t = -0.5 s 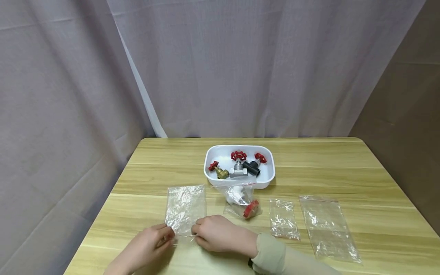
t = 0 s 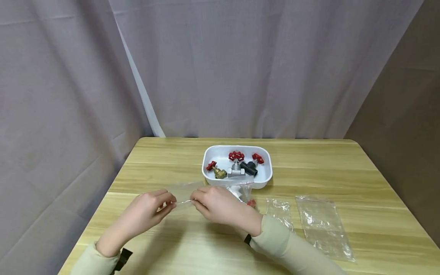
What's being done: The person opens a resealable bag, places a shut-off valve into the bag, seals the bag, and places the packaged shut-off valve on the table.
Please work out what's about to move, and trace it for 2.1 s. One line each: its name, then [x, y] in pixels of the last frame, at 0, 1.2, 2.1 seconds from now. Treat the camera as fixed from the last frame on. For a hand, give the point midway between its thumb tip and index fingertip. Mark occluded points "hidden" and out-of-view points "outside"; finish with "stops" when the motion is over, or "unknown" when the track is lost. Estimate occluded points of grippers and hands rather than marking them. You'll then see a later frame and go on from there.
left hand: [183, 204] [185, 181] [181, 177]
right hand: [200, 201] [205, 198] [214, 185]

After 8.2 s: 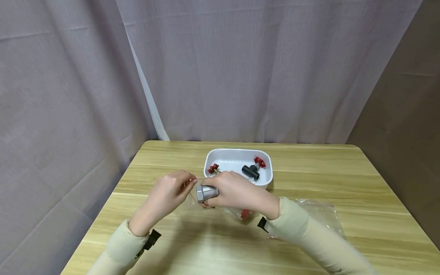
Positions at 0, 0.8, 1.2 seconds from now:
silver shut-off valve with red handwheel: [208, 194] [206, 201] [202, 203]
right hand: [213, 197] [214, 200] [209, 184]

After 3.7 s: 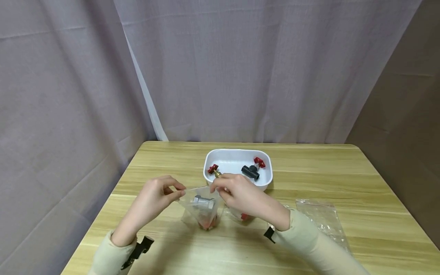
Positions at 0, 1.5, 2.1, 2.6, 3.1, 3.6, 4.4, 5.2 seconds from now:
medium clear resealable bag: [202, 207] [203, 213] [204, 213] [205, 213] [215, 214] stops
left hand: [193, 192] [188, 206] [189, 207] [200, 205] [227, 209] [228, 208] [227, 209] [221, 210]
right hand: [223, 190] [232, 207] [233, 209] [230, 209] [229, 210] [232, 211] [230, 212] [233, 214]

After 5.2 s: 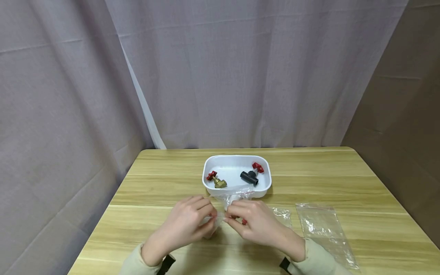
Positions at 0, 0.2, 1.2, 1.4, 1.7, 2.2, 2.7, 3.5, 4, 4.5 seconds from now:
medium clear resealable bag: [215, 221] [214, 221] [209, 220] [207, 220] stops
left hand: [221, 217] [219, 216] [208, 214] [205, 214] [200, 214] [193, 215] [189, 214] [188, 218] [200, 218] [202, 217]

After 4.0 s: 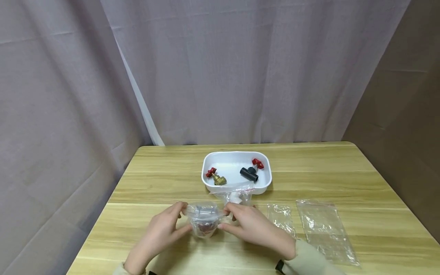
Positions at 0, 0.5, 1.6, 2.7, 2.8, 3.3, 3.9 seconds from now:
small clear resealable bag: [281, 219] [281, 219] [281, 219] [278, 216] [278, 216] [277, 215] [275, 200]
left hand: [199, 216] [202, 216] [264, 209] [289, 237] [289, 237] [289, 233] [284, 195]
right hand: [229, 220] [227, 216] [282, 200] [292, 239] [292, 240] [293, 234] [288, 194]

